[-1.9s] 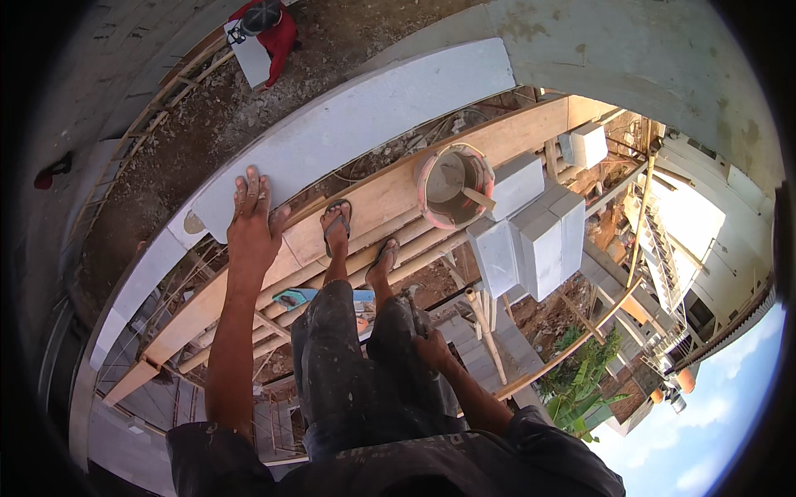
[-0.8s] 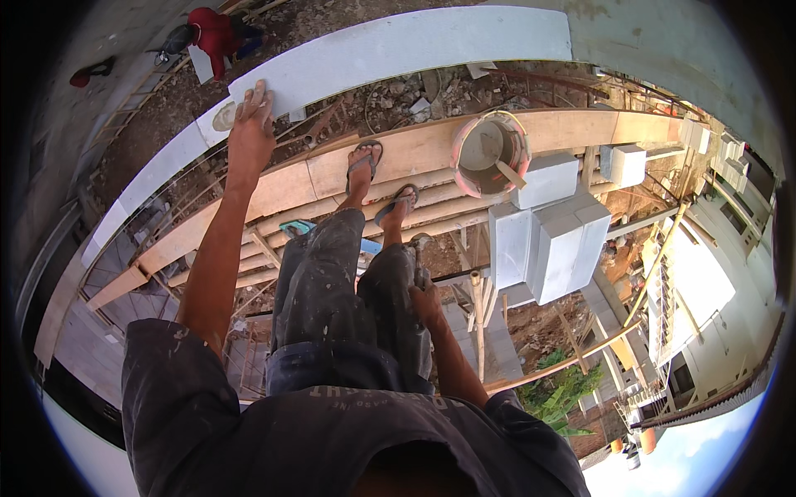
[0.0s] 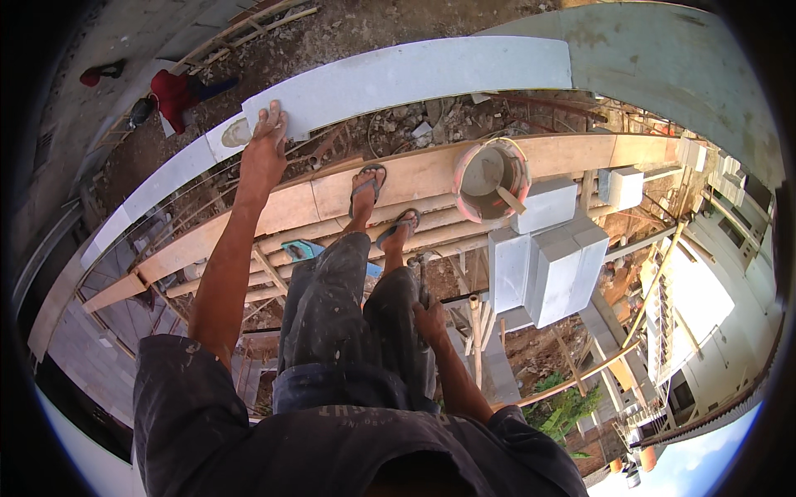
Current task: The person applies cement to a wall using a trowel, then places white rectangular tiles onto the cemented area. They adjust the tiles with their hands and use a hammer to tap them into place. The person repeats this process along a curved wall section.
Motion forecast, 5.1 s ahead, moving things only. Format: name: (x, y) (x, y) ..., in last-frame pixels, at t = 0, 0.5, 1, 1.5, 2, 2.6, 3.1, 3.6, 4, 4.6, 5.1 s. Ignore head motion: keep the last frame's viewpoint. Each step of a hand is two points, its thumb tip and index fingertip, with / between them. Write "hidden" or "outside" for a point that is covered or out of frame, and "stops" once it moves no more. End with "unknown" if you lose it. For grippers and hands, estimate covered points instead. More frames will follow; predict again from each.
claw hammer: (423, 283) (431, 262) (422, 270) (438, 266) (445, 257) (454, 240) (409, 197) (405, 174) (421, 180) stops
wooden-handled trowel: (500, 190) (500, 190) (500, 190) (500, 190) (500, 190) (500, 190) (500, 190) (500, 190) (500, 190) (491, 190) (507, 164)
left hand: (278, 139)/(285, 112) (245, 127)/(232, 128) (246, 126)/(234, 113) (288, 128)/(291, 118) (268, 121)/(261, 110) (387, 165)/(393, 154) (372, 271)/(371, 256) (365, 265)/(370, 245) (372, 265)/(372, 253) (372, 268)/(371, 258) (379, 270)/(377, 258)
right hand: (413, 301)/(422, 299) (419, 288)/(426, 285) (411, 282)/(418, 280) (425, 280)/(428, 278) (431, 275)/(434, 273) (437, 257)/(440, 253) (406, 215)/(420, 201) (416, 191)/(419, 178) (411, 219)/(413, 206) (498, 196)/(510, 206) (511, 183)/(509, 169)

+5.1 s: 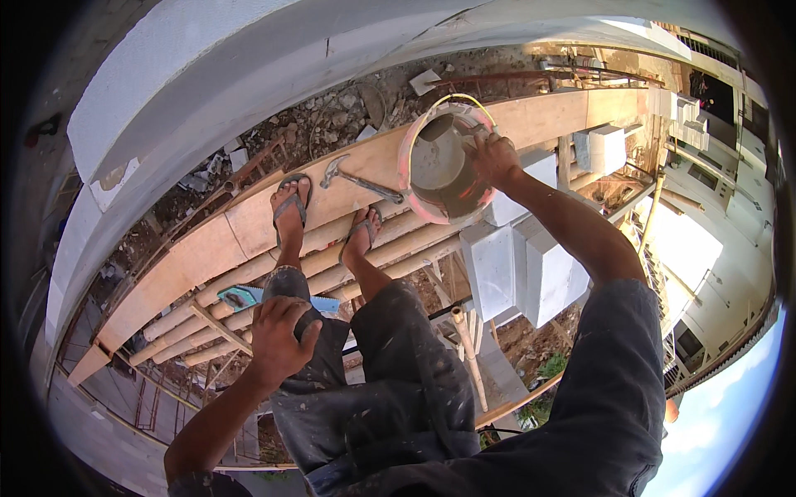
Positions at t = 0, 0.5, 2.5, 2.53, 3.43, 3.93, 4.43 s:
pink mortar bucket with yellow handle: (449, 163) (449, 163) (323, 252) (319, 253) (171, 304) (208, 330) (195, 315)
wooden-handled trowel: (470, 139) (454, 198) (387, 217) (382, 220) (160, 230) (121, 142) (202, 262)
left hand: (313, 324)/(307, 307) (328, 322)/(315, 306) (325, 303)/(301, 277) (322, 304)/(297, 279) (202, 350)/(199, 341) (229, 368)/(229, 362) (217, 350)/(210, 338)
right hand: (479, 162)/(474, 144) (461, 190)/(457, 203) (401, 240)/(398, 203) (394, 246)/(393, 212) (175, 261)/(194, 254) (134, 151)/(136, 130) (223, 275)/(219, 257)

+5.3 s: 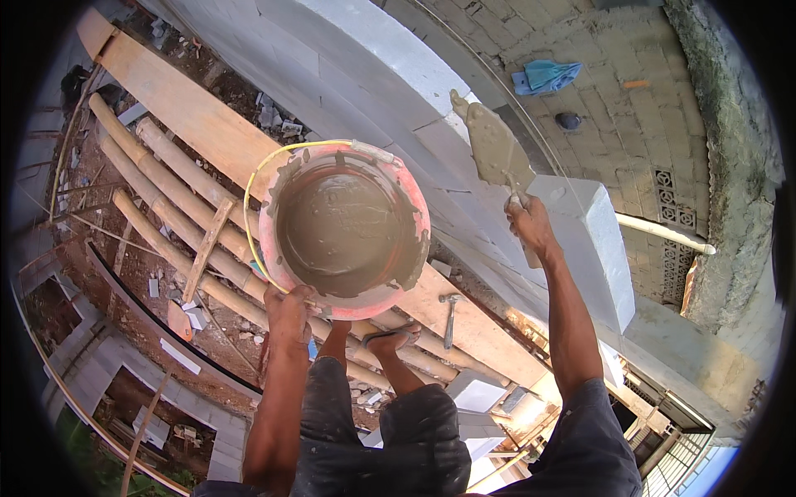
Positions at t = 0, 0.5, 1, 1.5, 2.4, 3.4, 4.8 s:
pink mortar bucket with yellow handle: (345, 230) (268, 295) (291, 269) (341, 247) (280, 266) (301, 331) (318, 199)
wooden-handled trowel: (502, 159) (461, 82) (404, 163) (357, 264) (444, 57) (408, 45) (385, 207)
left hand: (305, 286)/(292, 273) (251, 342)/(243, 335) (272, 322)/(265, 308) (304, 298)/(297, 277) (257, 333)/(254, 325) (297, 395)/(290, 384) (287, 273)/(273, 257)
right hand: (507, 208)/(509, 214) (471, 124)/(485, 122) (436, 208)/(447, 197) (392, 296)/(401, 279) (456, 98)/(469, 100) (381, 91)/(402, 82) (426, 247)/(436, 260)

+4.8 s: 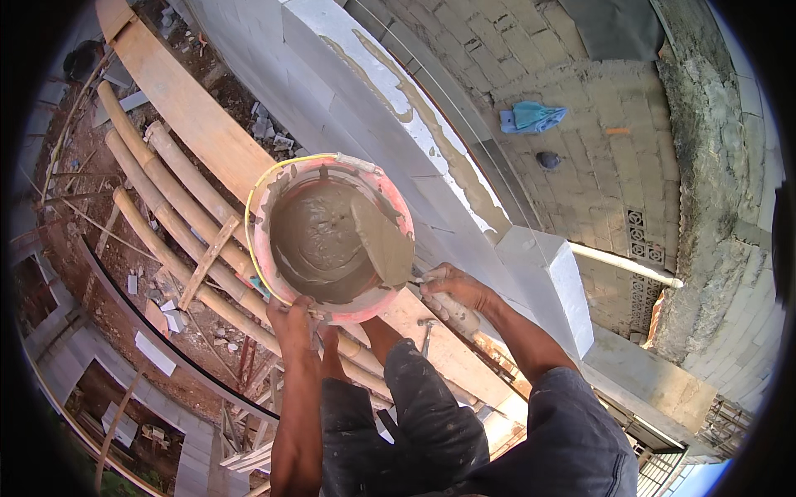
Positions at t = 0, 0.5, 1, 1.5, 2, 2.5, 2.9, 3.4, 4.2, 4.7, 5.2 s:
pink mortar bucket with yellow handle: (333, 239) (298, 298) (259, 358) (297, 266) (337, 198) (293, 280) (281, 319) (269, 247) (319, 257) (354, 214) (291, 127)
wooden-handled trowel: (389, 251) (435, 129) (369, 40) (329, 229) (384, 194) (371, 23) (355, 35) (296, 215) (366, 273) (388, 224) (339, 140)
left hand: (306, 299)/(290, 283) (284, 350)/(273, 344) (258, 403)/(251, 402) (287, 316)/(275, 301) (306, 252)/(298, 232) (284, 333)/(274, 324) (283, 366)/(271, 352) (270, 292)/(253, 282) (323, 298)/(294, 268) (345, 266)/(312, 236) (250, 187)/(239, 169)
right hand: (421, 286)/(426, 296) (444, 167)/(456, 164) (379, 82)/(392, 78) (378, 248)/(382, 235) (416, 229)/(417, 241) (379, 65)/(390, 58) (367, 76)/(381, 67) (345, 227)/(346, 211) (382, 297)/(379, 287) (429, 273)/(423, 248) (390, 190)/(383, 183)

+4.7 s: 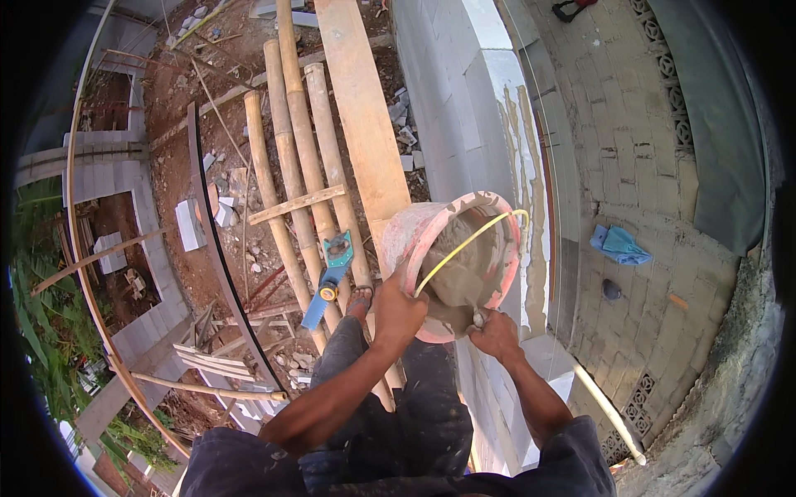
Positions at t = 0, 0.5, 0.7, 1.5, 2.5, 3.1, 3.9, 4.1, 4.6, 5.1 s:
pink mortar bucket with yellow handle: (450, 266) (443, 173) (424, 142) (334, 141) (394, 123) (424, 121) (353, 136) (340, 135) (379, 105) (415, 97)
wooden-handled trowel: (463, 280) (471, 205) (497, 153) (508, 37) (441, 116) (438, 161) (497, 50) (492, 33) (462, 71) (432, 133)
left hand: (422, 297)/(411, 261) (390, 200)/(387, 178) (378, 167)/(374, 151) (292, 162)/(293, 163) (353, 144)/(353, 128) (378, 137)/(378, 118) (318, 163)/(315, 151) (303, 162)/(300, 150) (346, 129)/(342, 114) (378, 119)/(373, 103)
right hand: (468, 333)/(475, 312) (484, 265)/(481, 255) (504, 201)/(495, 198) (502, 61)/(513, 61) (455, 149)/(465, 149) (455, 191)/(457, 201) (492, 80)/(504, 87) (484, 60)/(498, 65) (469, 104)/(480, 107) (441, 162)/(453, 168)

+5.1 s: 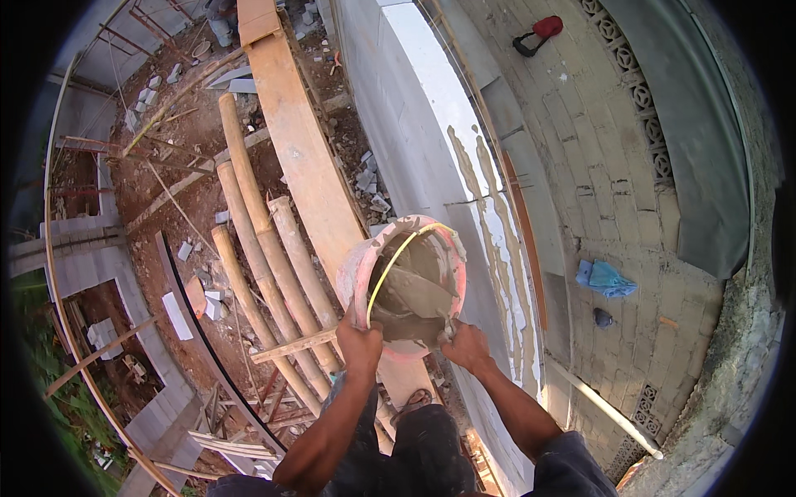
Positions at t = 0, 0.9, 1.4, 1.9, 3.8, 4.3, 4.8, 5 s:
pink mortar bucket with yellow handle: (404, 286) (322, 308) (311, 314) (385, 266) (394, 257) (368, 256) (320, 275) (314, 245)
wooden-handled trowel: (423, 297) (474, 100) (468, 127) (396, 272) (407, 256) (463, 85) (453, 59) (400, 119)
left hand: (372, 325)/(361, 297) (298, 353)/(288, 336) (286, 356)/(279, 340) (350, 306)/(344, 278) (358, 295)/(353, 269) (342, 302)/(331, 280) (299, 312)/(292, 299) (295, 277)/(285, 267)
right hand: (437, 335)/(448, 329) (473, 136)/(483, 136) (460, 179)/(468, 183) (413, 313)/(424, 307) (425, 303)/(431, 303) (460, 139)/(465, 135) (448, 96)/(460, 95) (411, 176)/(421, 163)

